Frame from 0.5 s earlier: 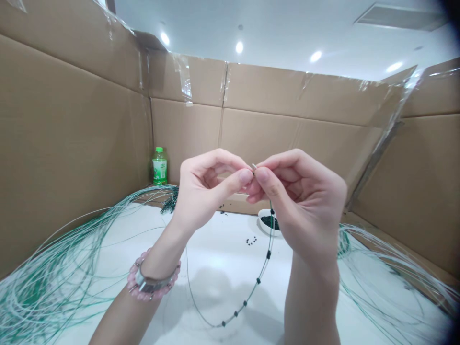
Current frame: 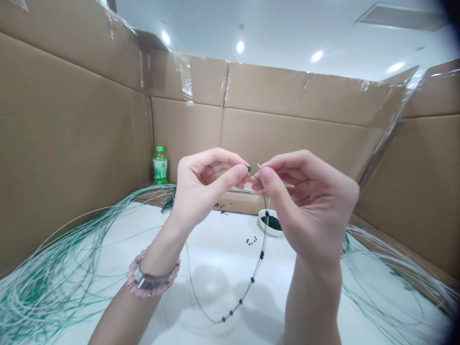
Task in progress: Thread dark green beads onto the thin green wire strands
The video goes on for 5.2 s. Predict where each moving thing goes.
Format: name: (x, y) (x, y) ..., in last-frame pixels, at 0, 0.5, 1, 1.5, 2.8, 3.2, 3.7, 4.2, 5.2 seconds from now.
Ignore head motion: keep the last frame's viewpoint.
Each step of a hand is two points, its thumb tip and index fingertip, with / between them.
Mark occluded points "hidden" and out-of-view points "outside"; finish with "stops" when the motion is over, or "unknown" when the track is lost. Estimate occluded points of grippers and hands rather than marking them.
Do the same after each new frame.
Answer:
thin green and white wire strands with beads: (241, 301) (248, 296) (244, 298) (249, 278) (261, 268) (263, 270) (250, 279) (246, 291) (243, 289)
dark green bead: (249, 169) (251, 171) (254, 173) (260, 196) hidden hidden hidden hidden hidden
left hand: (250, 168)/(249, 172) (251, 169)/(246, 173) (253, 177)/(254, 176) (249, 169)/(252, 175) (250, 241)/(246, 241) (250, 218)/(247, 221) (246, 172)/(236, 165) (248, 178)/(239, 168) (248, 175)/(244, 168)
right hand: (260, 174)/(261, 175) (260, 180)/(256, 186) (261, 179)/(251, 180) (260, 193)/(257, 194) (269, 166)/(269, 177) (269, 167)/(268, 176) (257, 175)/(257, 180) (254, 185)/(250, 186) (257, 185)/(254, 182)

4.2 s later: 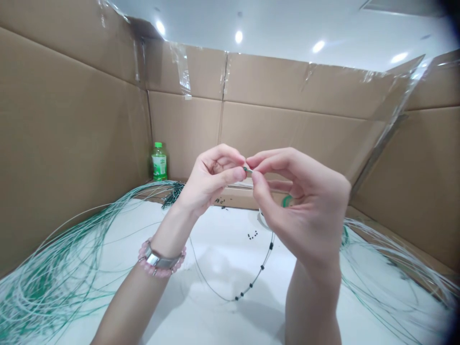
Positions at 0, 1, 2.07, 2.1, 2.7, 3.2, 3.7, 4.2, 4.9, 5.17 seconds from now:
thin green and white wire strands with beads: (251, 286) (248, 284) (248, 293) (247, 294) (248, 275) (261, 265) (269, 261) (267, 262) (259, 267) (244, 287)
dark green bead: (245, 169) (250, 168) (253, 173) (253, 173) (265, 197) hidden hidden hidden hidden hidden
left hand: (251, 173)/(242, 163) (251, 170)/(247, 162) (252, 176)/(253, 170) (253, 175)/(252, 169) (253, 172)/(243, 172) (260, 174)/(251, 172) unknown
right hand: (257, 179)/(253, 181) (260, 179)/(258, 177) (265, 178)/(253, 180) (265, 177)/(253, 179) (263, 193)/(262, 189) (268, 174)/(264, 182) (277, 170)/(272, 177) (274, 172)/(269, 178) (264, 169)/(262, 175) (256, 171)/(255, 173)

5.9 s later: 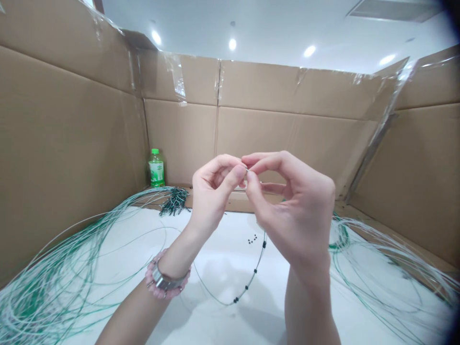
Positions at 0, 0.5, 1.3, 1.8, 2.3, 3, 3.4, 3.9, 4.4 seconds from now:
thin green and white wire strands with beads: (247, 287) (251, 273) (244, 294) (240, 302) (237, 308) (237, 303) (241, 299) (242, 298) (237, 302)
left hand: (245, 165)/(248, 172) (250, 170)/(252, 169) (251, 173)/(255, 170) (250, 169)/(254, 175) (250, 175)/(254, 168) (246, 168)/(248, 173) stops

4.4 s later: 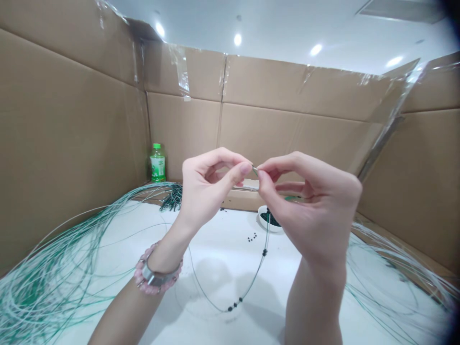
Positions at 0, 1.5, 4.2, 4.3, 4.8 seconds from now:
thin green and white wire strands with beads: (241, 299) (249, 296) (294, 288) (290, 286) (263, 285)
dark green bead: hidden hidden hidden (256, 165) (249, 159)
left hand: (255, 167)/(251, 171) (253, 170)/(255, 175) (265, 179)/(262, 178) (261, 169)/(256, 167) (253, 158)/(249, 156)
right hand: (263, 177)/(259, 181) (262, 174)/(258, 176) (294, 162)/(293, 170) (292, 161)/(288, 165) (257, 172)/(257, 170)

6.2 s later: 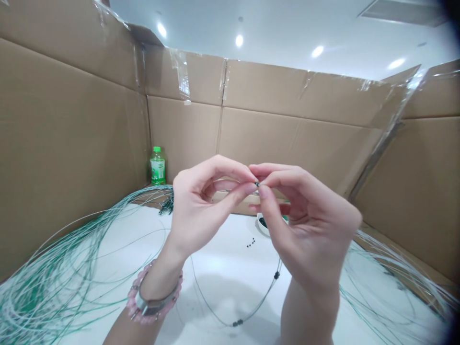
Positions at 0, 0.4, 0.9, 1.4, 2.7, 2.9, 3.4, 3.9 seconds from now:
thin green and white wire strands with beads: (253, 314) (259, 315) (258, 294) (257, 297) (252, 304) (253, 302) (256, 300) (252, 297)
left hand: (256, 188)/(258, 181) (249, 192)/(260, 186) (264, 189)/(251, 180) (259, 185)/(252, 186) (255, 187)/(245, 188) (256, 188)/(244, 190) (258, 196)/(254, 195) (254, 189)/(247, 187)
right hand: (258, 199)/(258, 196) (260, 195)/(254, 196) (264, 193)/(265, 193) (257, 200)/(267, 189) (260, 195)/(260, 190) (261, 195)/(261, 191) (267, 195)/(260, 200) (269, 189)/(259, 191)

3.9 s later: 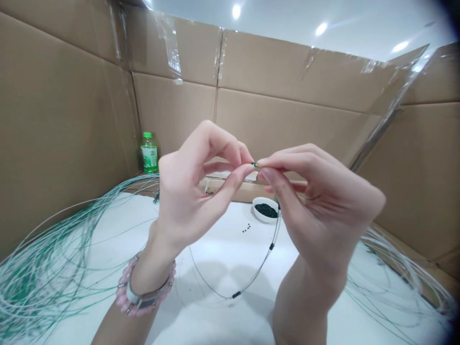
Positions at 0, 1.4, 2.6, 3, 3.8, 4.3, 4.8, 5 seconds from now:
thin green and white wire strands with beads: (250, 284) (249, 284) (246, 284) (247, 286) (250, 289) (243, 287) (252, 272) (258, 266)
left hand: (253, 173)/(246, 170) (256, 177)/(236, 155) (262, 178)/(239, 158) (269, 180)/(245, 164) (265, 181)/(244, 167) (259, 170)/(232, 159) (254, 173)/(236, 162) (251, 169)/(243, 160)
right hand: (269, 173)/(259, 174) (272, 174)/(277, 148) (270, 176)/(268, 152) (273, 174)/(265, 156) (274, 175)/(273, 154) (265, 176)/(266, 155) (254, 172)/(250, 177) (263, 167)/(259, 170)

